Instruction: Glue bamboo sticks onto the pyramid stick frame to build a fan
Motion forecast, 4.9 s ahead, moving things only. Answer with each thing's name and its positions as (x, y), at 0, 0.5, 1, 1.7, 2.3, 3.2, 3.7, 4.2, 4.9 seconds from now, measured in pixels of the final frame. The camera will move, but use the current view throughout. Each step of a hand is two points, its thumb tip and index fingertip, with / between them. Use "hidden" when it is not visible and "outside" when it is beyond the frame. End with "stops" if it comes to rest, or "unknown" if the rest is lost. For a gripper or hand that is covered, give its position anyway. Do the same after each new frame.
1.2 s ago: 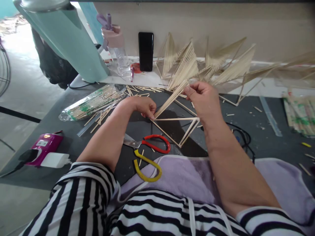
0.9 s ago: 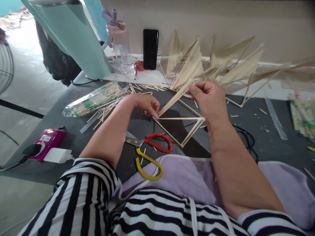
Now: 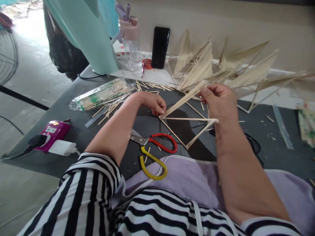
bamboo stick pyramid frame: (188, 117) (192, 118) (207, 117) (192, 118) (193, 119) (193, 120) (190, 120) stops
left hand: (164, 118)/(162, 115) (160, 120)/(162, 118) (167, 123)/(167, 120) (167, 123)/(163, 118) (169, 123)/(164, 119) unknown
right hand: (200, 89)/(201, 91) (205, 89)/(210, 91) (225, 83)/(229, 87) (205, 86)/(203, 92) (204, 86)/(204, 94) (202, 88)/(203, 94) stops

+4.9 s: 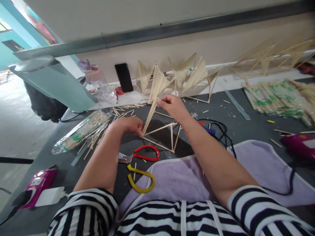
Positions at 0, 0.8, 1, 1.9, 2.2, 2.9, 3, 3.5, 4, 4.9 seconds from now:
bamboo stick pyramid frame: (159, 128) (161, 129) (161, 124) (162, 125) (163, 124) (160, 125) (160, 124) (154, 120) (169, 124) (159, 124)
blue hot glue gun: (206, 128) (206, 128) (206, 128) (206, 128) (206, 128) (195, 123) (194, 122) (205, 115) (207, 117) (206, 121)
left hand: (141, 136)/(138, 132) (142, 136)/(138, 132) (142, 134)/(139, 129) (153, 124)/(157, 117) (157, 117)/(160, 113) (153, 109)/(156, 107) (153, 109)/(156, 106) (148, 105)/(148, 105) (191, 117)/(186, 119) (145, 137)/(144, 132)
right hand: (155, 101)/(161, 105) (157, 98)/(159, 105) (168, 88)/(164, 96) outside unknown

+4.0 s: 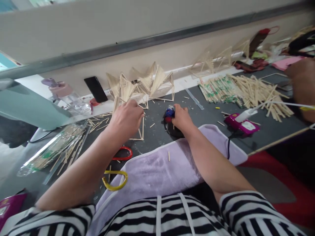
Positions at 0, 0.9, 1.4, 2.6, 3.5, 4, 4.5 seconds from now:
left hand: (143, 116)/(142, 118) (116, 140)/(117, 137) (118, 143)/(121, 139) (120, 116)/(118, 119) (73, 143)/(72, 145) (63, 153)/(64, 155) unknown
right hand: (175, 118)/(174, 106) (168, 120)/(173, 110) (160, 121)/(160, 112) (150, 143)/(140, 137) (156, 133)/(149, 130) (154, 131)/(148, 129) (155, 129)/(149, 127)

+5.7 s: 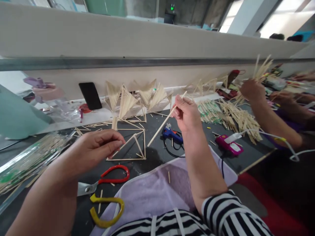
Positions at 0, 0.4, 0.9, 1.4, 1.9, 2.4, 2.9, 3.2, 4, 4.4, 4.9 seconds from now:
single bamboo stick: (167, 119) (134, 126) (115, 116) (127, 123) (122, 131) (122, 134) (120, 135) stops
left hand: (122, 144)/(122, 148) (130, 147)/(125, 155) (110, 141)/(112, 144) (109, 154)/(110, 155) (107, 162)/(109, 151) (111, 161)/(113, 148) (110, 160)/(111, 151) (111, 160)/(111, 156) (113, 159)/(110, 158) stops
right hand: (176, 95)/(174, 108) (146, 120)/(143, 118) (142, 120)/(141, 116) (131, 105)/(132, 113) (126, 111)/(130, 117) (123, 114)/(128, 120) (121, 117)/(125, 123) (120, 117)/(125, 123) (120, 119)/(126, 121) (120, 120)/(127, 121) (124, 118)/(126, 122)

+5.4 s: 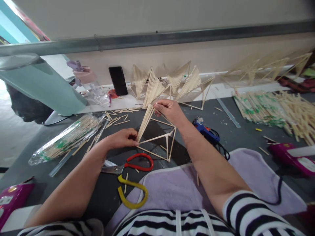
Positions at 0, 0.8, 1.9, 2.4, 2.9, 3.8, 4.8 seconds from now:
left hand: (140, 145)/(136, 144) (139, 145)/(138, 144) (135, 145)/(136, 143) (137, 146)/(135, 145) (138, 145)/(134, 145) (135, 140)/(138, 141) (138, 146)/(134, 145)
right hand: (153, 105)/(153, 109) (152, 106)/(156, 110) (153, 106)/(158, 111) (151, 105)/(158, 112) (152, 106)/(157, 110) (154, 107)/(160, 112) (153, 107)/(160, 112)

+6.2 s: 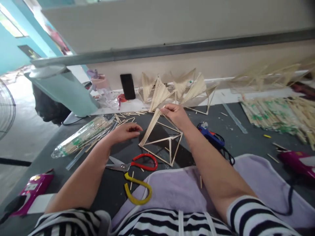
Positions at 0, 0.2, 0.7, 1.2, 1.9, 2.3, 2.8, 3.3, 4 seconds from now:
red and yellow scissors: (133, 174) (133, 174) (133, 174) (133, 174) (133, 174) (133, 179) (184, 166) (208, 142) (181, 130)
single bamboo stick: (152, 128) (154, 126) (165, 106) (151, 96) (123, 87) (106, 87) (79, 86) (141, 96) (158, 109)
left hand: (140, 134)/(142, 132) (139, 124)/(140, 122) (166, 107)/(165, 106) (150, 99)/(150, 99) (119, 96)/(124, 96) (103, 96)/(107, 94) (82, 99)/(82, 93) (143, 99)/(141, 102) (160, 112)/(160, 112)
right hand: (160, 109)/(165, 115) (161, 107)/(164, 114) (168, 98)/(169, 107) (180, 94)/(174, 98) (188, 164)/(179, 155) (138, 169)/(131, 160) (192, 162)/(179, 148) (187, 153)/(187, 132) (184, 137)/(175, 118)

